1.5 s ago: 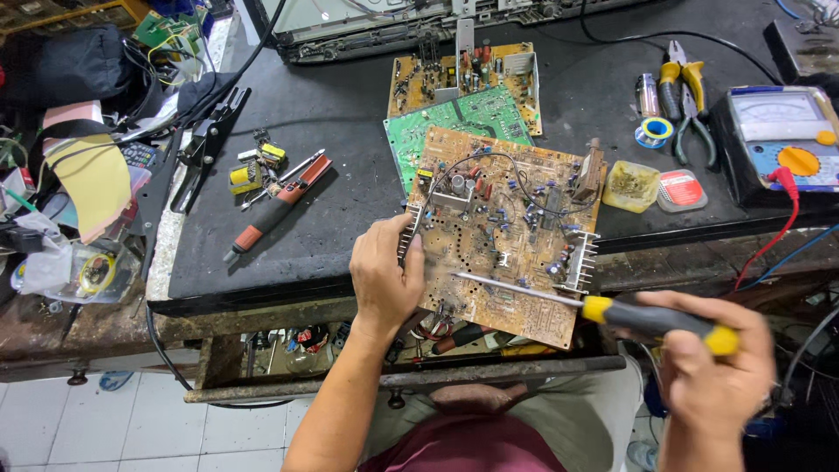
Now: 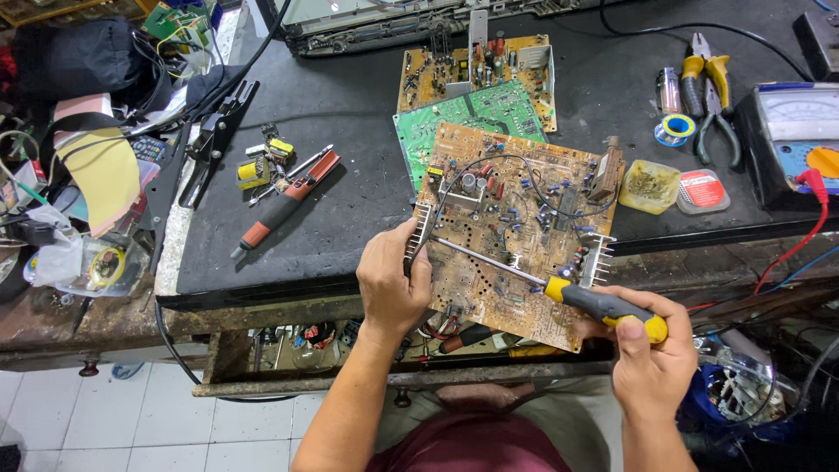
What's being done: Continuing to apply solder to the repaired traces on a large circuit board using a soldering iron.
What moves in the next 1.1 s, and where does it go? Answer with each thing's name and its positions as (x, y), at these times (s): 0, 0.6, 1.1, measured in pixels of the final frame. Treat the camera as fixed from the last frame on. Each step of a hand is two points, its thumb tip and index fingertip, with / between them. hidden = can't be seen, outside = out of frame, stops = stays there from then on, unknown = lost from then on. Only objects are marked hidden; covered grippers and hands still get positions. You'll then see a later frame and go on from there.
right hand: (630, 319)/(631, 299) (623, 305)/(628, 287) (615, 304)/(621, 294)

